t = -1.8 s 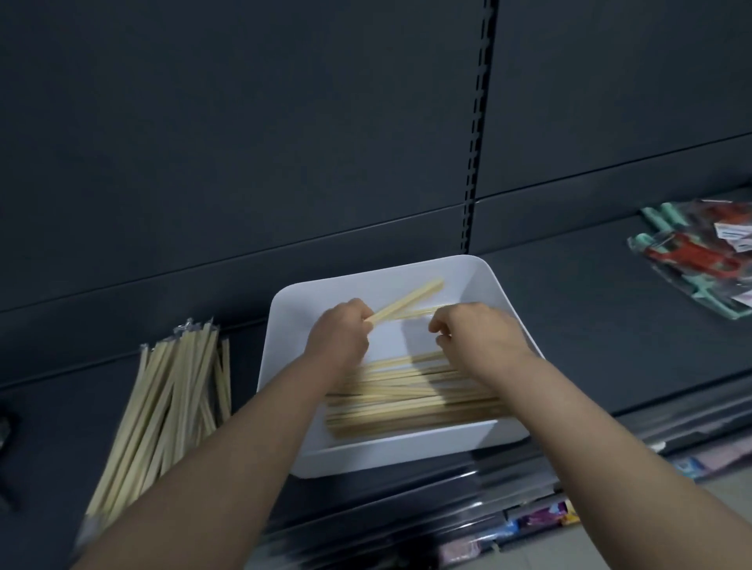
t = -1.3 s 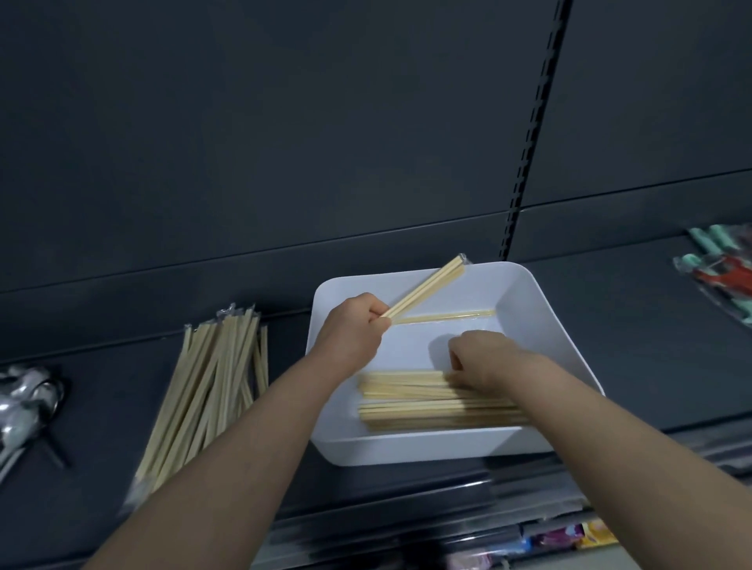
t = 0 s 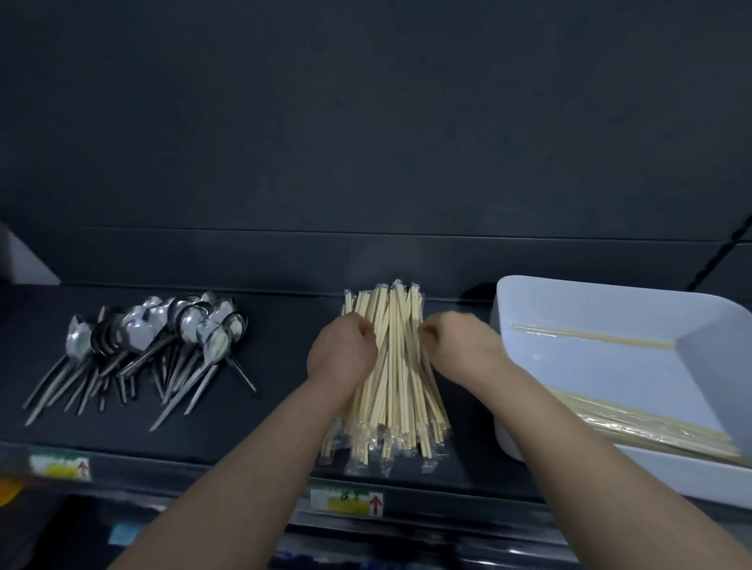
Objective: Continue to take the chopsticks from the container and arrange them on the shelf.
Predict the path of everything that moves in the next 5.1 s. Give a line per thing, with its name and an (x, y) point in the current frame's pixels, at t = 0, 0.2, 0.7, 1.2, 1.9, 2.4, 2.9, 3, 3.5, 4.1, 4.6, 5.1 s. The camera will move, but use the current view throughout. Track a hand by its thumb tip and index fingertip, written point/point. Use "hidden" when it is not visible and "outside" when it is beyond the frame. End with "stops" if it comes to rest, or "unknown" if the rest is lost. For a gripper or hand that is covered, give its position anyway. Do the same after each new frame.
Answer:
few wrapped chopsticks: hidden hidden hidden (604, 374) (597, 339) (569, 269) (375, 345) (365, 346) hidden hidden hidden hidden
wrapped chopstick pair: hidden hidden hidden hidden (631, 442) (625, 358) (433, 343) (419, 349) hidden hidden hidden hidden
few wrapped chopsticks: hidden hidden hidden hidden hidden hidden hidden hidden hidden (634, 445) (590, 351) (597, 304)
wrapped chopstick pair: hidden hidden hidden hidden hidden hidden hidden hidden hidden hidden (626, 399) (607, 393)
left hand: (365, 326)/(372, 330) (422, 308)/(430, 305) (612, 389)/(613, 388) (586, 370)/(578, 364) (584, 348)/(588, 346) (558, 287)/(569, 281) (391, 327)/(384, 333) (379, 327)/(373, 333) (450, 298)/(461, 297) (624, 428)/(620, 422) (595, 358)/(580, 363) (604, 308)/(583, 318)
right hand: (431, 332)/(425, 340) (504, 305)/(483, 301) (735, 389)/(699, 374) (722, 396)/(695, 388) (650, 439)/(646, 437) (613, 350)/(618, 347) (418, 330)/(432, 319) (408, 333)/(416, 329) (519, 312)/(498, 305) (716, 397)/(689, 384) (673, 401)/(655, 389) (644, 389)/(633, 376)

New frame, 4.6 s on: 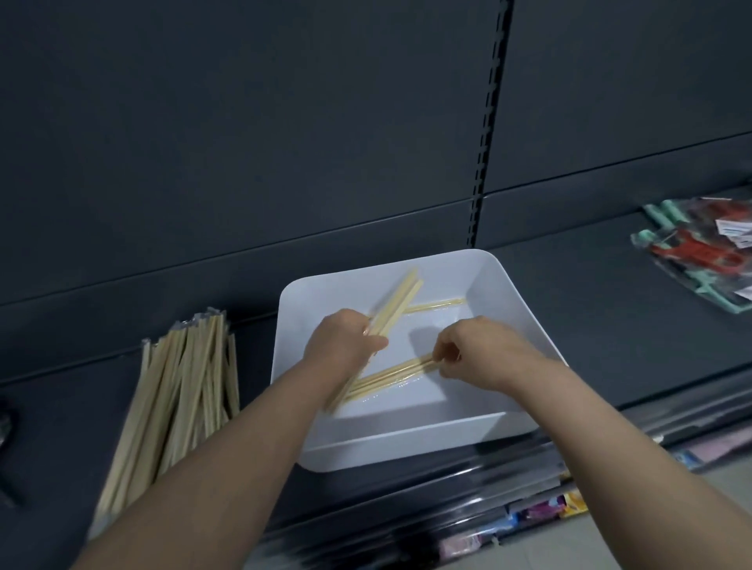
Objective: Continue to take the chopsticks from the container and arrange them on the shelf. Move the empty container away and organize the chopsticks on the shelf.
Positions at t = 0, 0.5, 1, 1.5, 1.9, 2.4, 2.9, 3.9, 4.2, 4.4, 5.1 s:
white plastic container: (414, 356) (414, 356) (414, 356) (414, 356) (414, 356) (414, 356) (414, 356) (414, 356) (405, 364) (390, 370) (521, 313)
few wrapped chopsticks: (376, 335) (359, 292) (195, 331) (138, 432) hidden hidden hidden hidden hidden hidden hidden
wrapped chopstick pair: (411, 371) (409, 367) (271, 339) (196, 417) hidden hidden hidden hidden hidden hidden hidden
wrapped chopstick pair: (417, 308) (417, 308) (417, 308) (417, 308) (417, 308) (391, 333) (355, 297) hidden hidden hidden hidden
left hand: (384, 340)/(367, 350) (364, 295)/(353, 309) (206, 308)/(205, 315) (152, 385)/(140, 394) (236, 329)/(243, 322) (268, 322)/(282, 324) (193, 341)/(213, 340) (222, 355)/(231, 370) (283, 343)/(289, 366) (260, 358)/(276, 372) (384, 289)/(408, 295)
right hand: (445, 360)/(434, 353) (434, 353)/(428, 343) (261, 339)/(270, 319) (189, 389)/(198, 382) (358, 319)/(344, 307) (420, 328)/(410, 310) (359, 294)/(338, 278) (301, 345)/(296, 328) (348, 390)/(372, 387) (320, 436)/(348, 408) (516, 368)/(522, 369)

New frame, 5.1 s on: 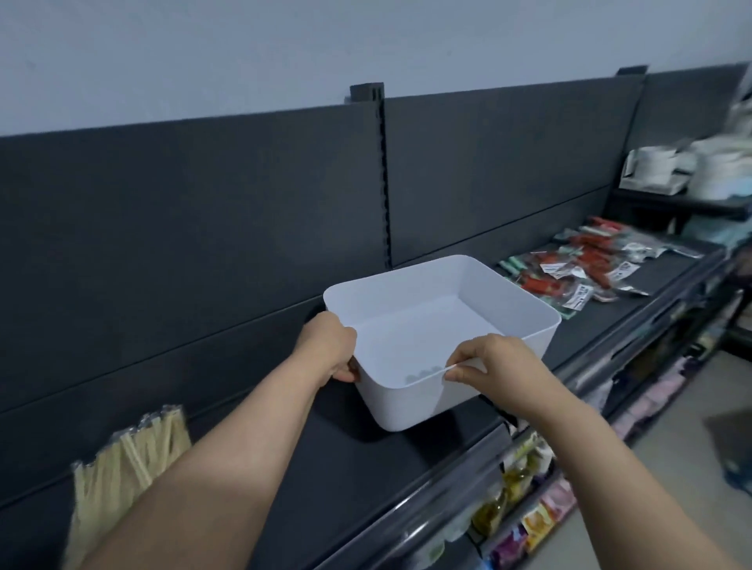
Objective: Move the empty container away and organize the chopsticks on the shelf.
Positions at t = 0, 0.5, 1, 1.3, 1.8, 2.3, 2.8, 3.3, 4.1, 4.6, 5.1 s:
white plastic container: (437, 335) (494, 322) (432, 316) stops
large pile of wrapped chopsticks: (123, 476) (123, 476) (123, 476) (123, 476) (132, 533) (297, 437) (334, 421) (347, 419) stops
bundle of wrapped chopsticks: hidden hidden hidden hidden hidden hidden hidden (313, 424) (224, 393) (180, 430) (165, 479)
left hand: (338, 339)/(358, 340) (437, 318)/(436, 330) (322, 370)/(322, 360) (162, 455)/(158, 440) (108, 506)/(86, 501) (284, 417)/(261, 412) (295, 412)/(279, 410) (315, 396)/(304, 416) (221, 393)/(229, 382) (191, 423)/(186, 409) (82, 469)/(56, 472)
right hand: (443, 370)/(447, 371) (525, 331)/(509, 336) (402, 351)/(388, 347) (282, 433)/(263, 427) (153, 540)/(172, 472) (310, 427)/(318, 398) (342, 392)/(338, 375) (344, 406)/(321, 379) (211, 449)/(207, 419) (165, 477)/(155, 439) (217, 475)/(204, 466)

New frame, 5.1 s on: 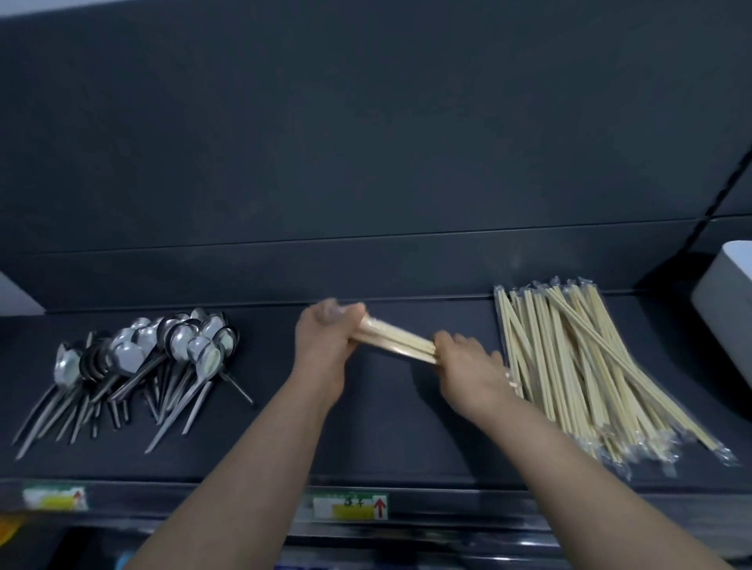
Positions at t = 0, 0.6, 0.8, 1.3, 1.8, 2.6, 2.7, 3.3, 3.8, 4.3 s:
bundle of wrapped chopsticks: (405, 343) (384, 384) (369, 360) (357, 334) (360, 328) stops
bundle of wrapped chopsticks: hidden hidden hidden hidden hidden hidden (528, 358) (547, 346) (543, 331) (512, 331)
left hand: (364, 307)/(344, 300) (359, 391)/(355, 350) (348, 368)/(337, 329) (348, 347)/(327, 312) (337, 335)/(333, 308) (515, 345)/(518, 349) (540, 344)/(530, 349) (552, 339)/(542, 338) (549, 325)/(548, 327) (517, 314)/(515, 318)
right hand: (446, 361)/(437, 348) (402, 392)/(414, 354) (395, 368)/(409, 330) (393, 338)/(399, 302) (390, 336)/(395, 306) (579, 362)/(601, 326) (588, 364)/(612, 330) (610, 352)/(619, 336) (628, 338)/(613, 324) (598, 350)/(588, 339)

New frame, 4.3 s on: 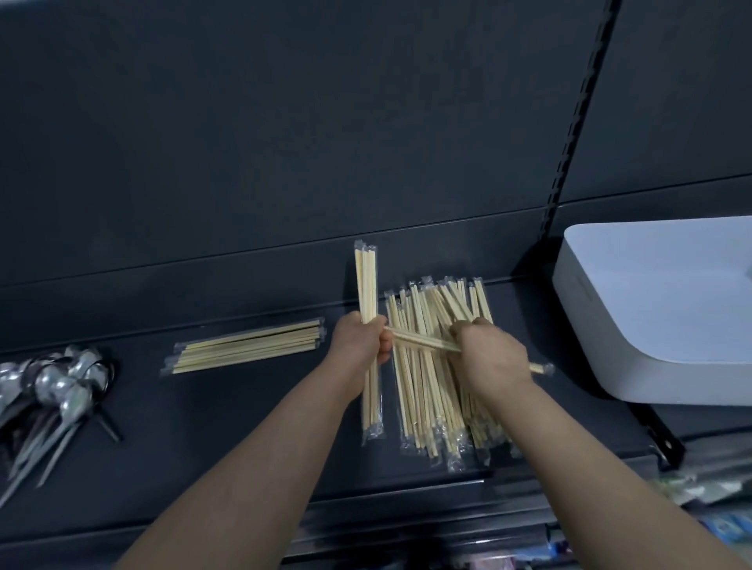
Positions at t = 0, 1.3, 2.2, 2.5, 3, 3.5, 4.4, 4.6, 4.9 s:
bundle of wrapped chopsticks: (369, 335) (255, 311) (233, 382) (242, 368) (261, 356) (251, 359) stops
bundle of wrapped chopsticks: hidden hidden hidden hidden hidden hidden (429, 342) (422, 321) (431, 300)
left hand: (380, 317)/(383, 320) (261, 287)/(259, 278) (204, 370)/(169, 349) (214, 353)/(199, 334) (240, 344)/(242, 325) (381, 346)/(388, 337) (432, 334)/(419, 338) (431, 308)/(420, 311) (429, 296)/(440, 294)
right hand: (455, 343)/(450, 333) (286, 361)/(287, 357) (244, 383)/(255, 340) (249, 366)/(266, 327) (274, 350)/(286, 325) (457, 343)/(467, 324) (506, 320)/(508, 322) (490, 295)/(494, 307) (411, 311)/(422, 290)

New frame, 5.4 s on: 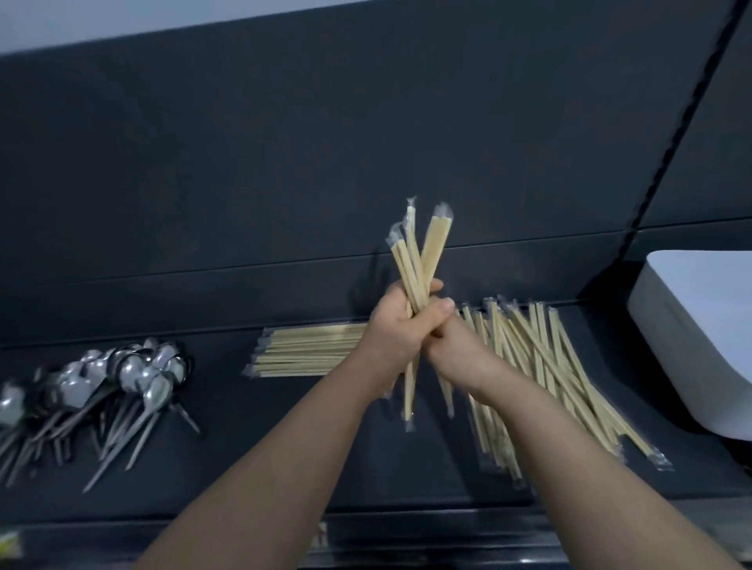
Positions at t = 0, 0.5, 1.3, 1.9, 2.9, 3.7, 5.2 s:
bundle of wrapped chopsticks: (419, 306) (368, 299) (341, 346) (333, 396) (316, 392) stops
bundle of wrapped chopsticks: hidden hidden hidden hidden hidden (502, 376) (491, 335)
left hand: (449, 301)/(444, 286) (395, 292)/(390, 282) (317, 312)/(303, 305) (282, 378)/(260, 356) (382, 366)/(393, 359) (494, 362)/(488, 358) (502, 327)/(486, 318)
right hand: (407, 326)/(389, 293) (353, 371)/(356, 346) (385, 372)/(384, 350) (337, 404)/(383, 346) (447, 379)/(435, 362) (584, 369)/(577, 363) (484, 350)/(485, 309)

